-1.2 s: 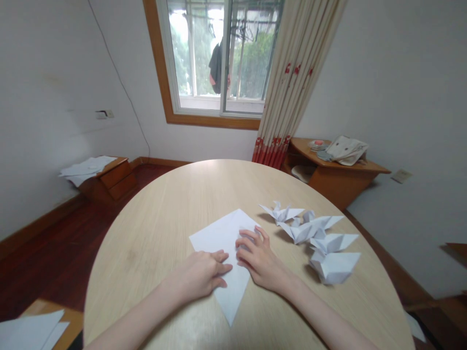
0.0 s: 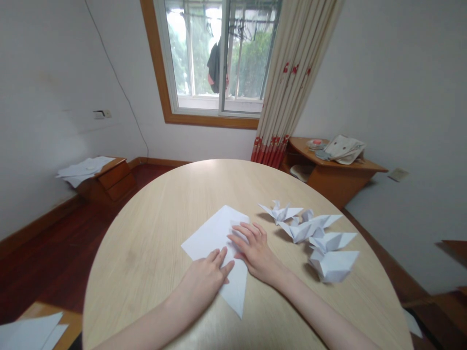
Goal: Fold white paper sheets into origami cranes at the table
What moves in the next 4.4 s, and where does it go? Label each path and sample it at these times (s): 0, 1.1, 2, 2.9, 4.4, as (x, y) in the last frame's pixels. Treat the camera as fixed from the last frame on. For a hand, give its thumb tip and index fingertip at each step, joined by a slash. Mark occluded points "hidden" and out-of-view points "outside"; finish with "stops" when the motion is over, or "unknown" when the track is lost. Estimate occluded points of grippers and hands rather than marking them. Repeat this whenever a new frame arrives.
left hand: (223, 279)/(232, 264) (221, 266)/(231, 263) (217, 268)/(231, 259) (214, 270)/(231, 259) (230, 261)/(230, 255)
right hand: (237, 250)/(229, 239) (245, 250)/(251, 259) (246, 268)/(252, 279) (250, 295)/(257, 307) (244, 254)/(244, 256)

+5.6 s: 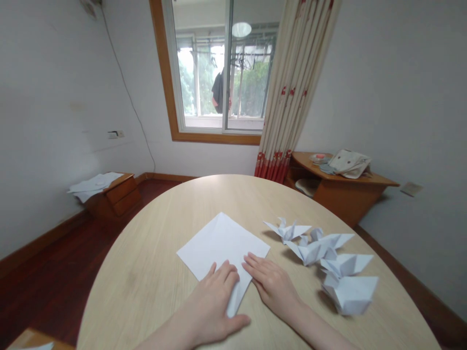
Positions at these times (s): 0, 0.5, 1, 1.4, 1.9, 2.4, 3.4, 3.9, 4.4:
white paper sheet: (224, 254) (225, 252) (227, 255) (223, 263) (216, 288) (216, 297) (208, 309) (208, 310) (207, 314)
left hand: (247, 325)/(243, 284) (234, 304)/(246, 282) (227, 290)/(231, 299) (231, 277)/(232, 292) (230, 296)/(228, 301) (230, 309)/(228, 308) (235, 304)/(224, 309) (235, 301)/(224, 307) (234, 297)/(223, 309)
right hand: (256, 276)/(240, 267) (257, 278)/(241, 270) (249, 280)/(238, 267) (250, 280)/(246, 285) (248, 277)/(256, 288) (246, 294)/(251, 301) (245, 296)/(248, 303) (245, 294)/(247, 303) (247, 286)/(244, 288)

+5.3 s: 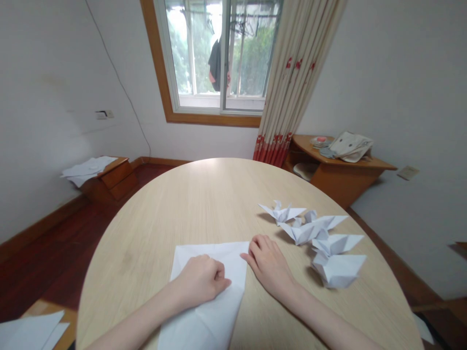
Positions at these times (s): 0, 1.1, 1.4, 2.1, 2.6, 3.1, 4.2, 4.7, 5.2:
white paper sheet: (207, 295) (206, 296) (206, 297) (206, 296) (206, 296) (207, 297) (202, 291) (209, 285) (210, 281)
left hand: (225, 279)/(215, 290) (229, 277)/(219, 285) (228, 278)/(218, 285) (228, 277)/(217, 286) (229, 278)/(216, 286) (229, 278)/(217, 286) (221, 263)/(216, 276) (226, 275)/(217, 266) (225, 266)/(215, 261)
right hand: (243, 251)/(249, 253) (250, 239)/(258, 250) (249, 243)/(255, 252) (246, 273)/(253, 284) (247, 285)/(260, 300) (247, 286)/(261, 301) (238, 276)/(229, 250) (244, 263)/(238, 271) (240, 278)/(228, 260)

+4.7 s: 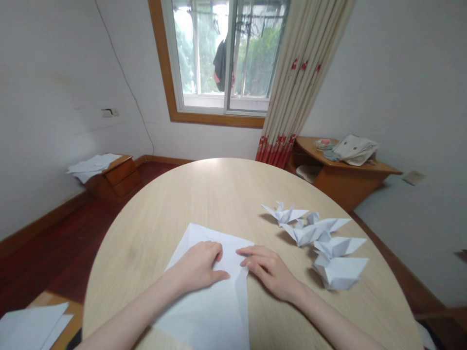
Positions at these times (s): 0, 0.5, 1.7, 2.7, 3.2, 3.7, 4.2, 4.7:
white paper sheet: (210, 282) (211, 278) (206, 268) (214, 264) (224, 247) (233, 240) (236, 235) (232, 236)
left hand: (228, 273)/(218, 264) (227, 264)/(217, 260) (214, 248)/(211, 252) (216, 241)/(217, 248) (189, 223)/(217, 241) (202, 256)/(218, 234) (213, 236)/(210, 218) (210, 226)/(195, 205)
right hand: (246, 262)/(239, 269) (241, 277)/(230, 259) (247, 338)/(223, 267) (249, 266)/(237, 262) (253, 248)/(254, 256) (259, 237)/(258, 238) (261, 234)/(262, 233) (260, 240)/(270, 216)

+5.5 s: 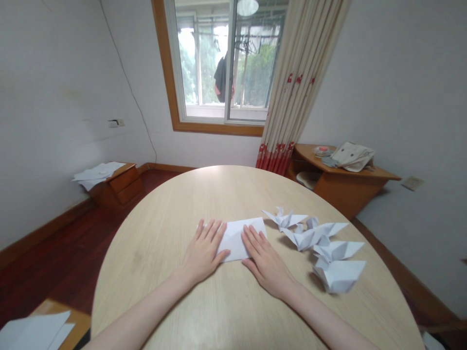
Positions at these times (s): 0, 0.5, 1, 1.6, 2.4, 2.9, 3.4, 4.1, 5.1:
white paper sheet: (233, 240) (231, 242) (232, 244) (231, 244) (231, 244) (231, 244) (229, 244) (228, 236) (221, 240)
left hand: (228, 249)/(227, 226) (231, 256)/(225, 231) (231, 256)/(224, 234) (233, 259)/(221, 231) (224, 265)/(219, 231) (225, 267)/(220, 227) (218, 246)/(220, 221) (218, 245)/(227, 232) (240, 289)/(232, 269)
right hand: (245, 256)/(241, 232) (241, 270)/(231, 245) (244, 270)/(231, 248) (241, 270)/(232, 249) (241, 269)/(230, 253) unknown

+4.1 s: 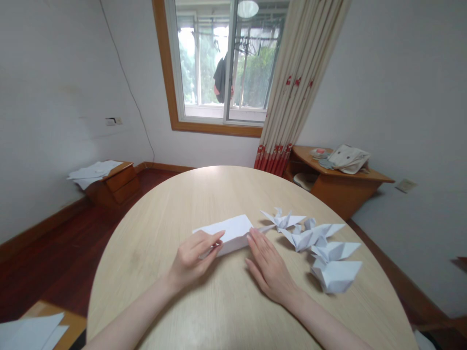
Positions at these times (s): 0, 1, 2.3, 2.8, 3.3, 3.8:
left hand: (217, 246)/(227, 232) (240, 289)/(232, 270) (215, 259)/(227, 251) (222, 271)/(223, 253) (204, 245)/(222, 241) (209, 242)/(214, 231)
right hand: (251, 259)/(247, 238) (256, 263)/(242, 260) (257, 250)/(249, 246) (262, 250)/(254, 252) (265, 239)/(263, 248) (267, 239)/(264, 247)

